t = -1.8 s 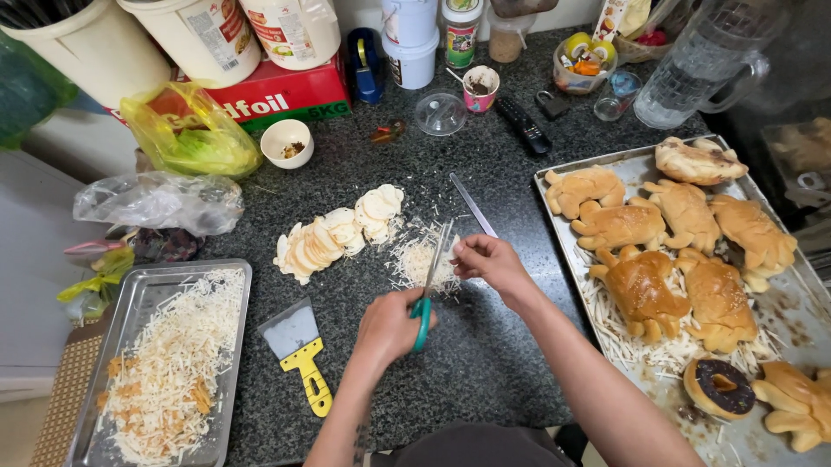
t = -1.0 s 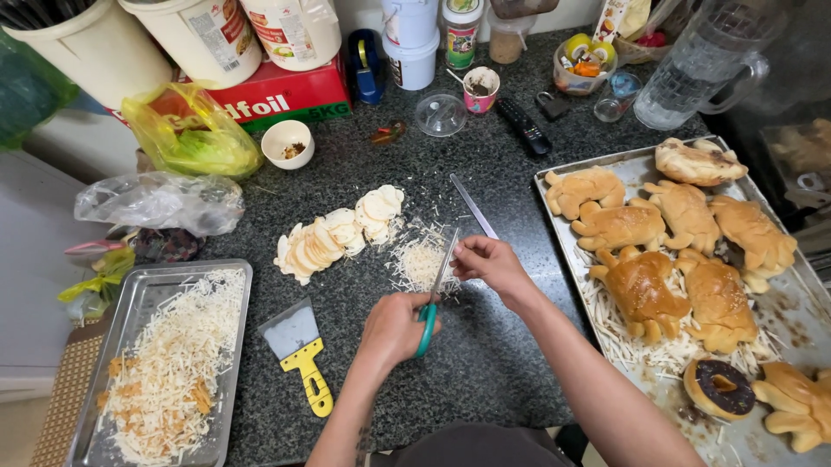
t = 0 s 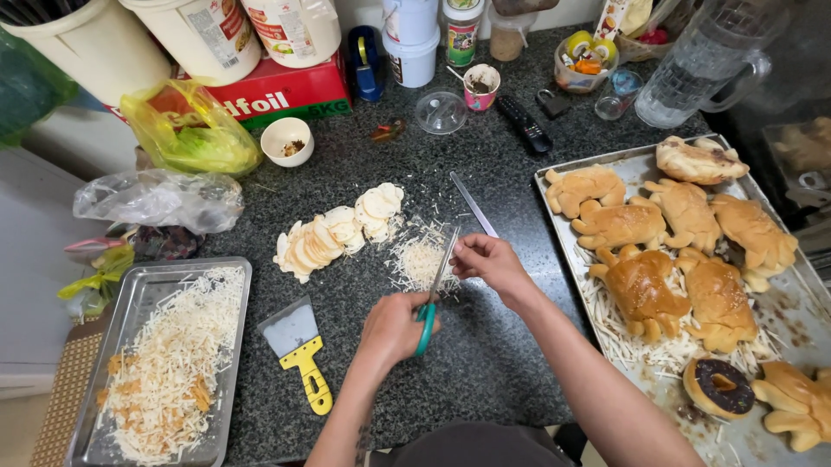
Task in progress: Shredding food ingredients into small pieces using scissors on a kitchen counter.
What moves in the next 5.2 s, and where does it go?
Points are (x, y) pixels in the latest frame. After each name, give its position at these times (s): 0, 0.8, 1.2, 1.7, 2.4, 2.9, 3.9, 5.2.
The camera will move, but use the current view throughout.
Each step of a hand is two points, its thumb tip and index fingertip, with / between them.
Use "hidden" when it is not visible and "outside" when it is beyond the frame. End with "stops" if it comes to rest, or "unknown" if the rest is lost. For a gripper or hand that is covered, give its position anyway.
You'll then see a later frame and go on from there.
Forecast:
left hand: (443, 322)/(437, 317) (443, 321)/(435, 304) (443, 322)/(440, 311) (440, 317)/(433, 299) (445, 323)/(442, 308) (442, 316)/(436, 301) (444, 322)/(439, 318) (444, 322)/(438, 315)

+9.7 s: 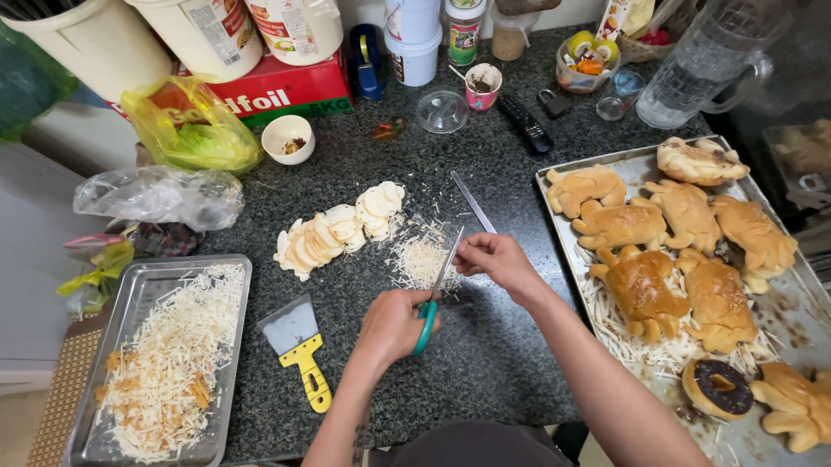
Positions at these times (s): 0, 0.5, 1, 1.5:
left hand: (445, 321)/(442, 307) (445, 321)/(438, 306) (446, 323)/(438, 320) (433, 324)/(427, 314)

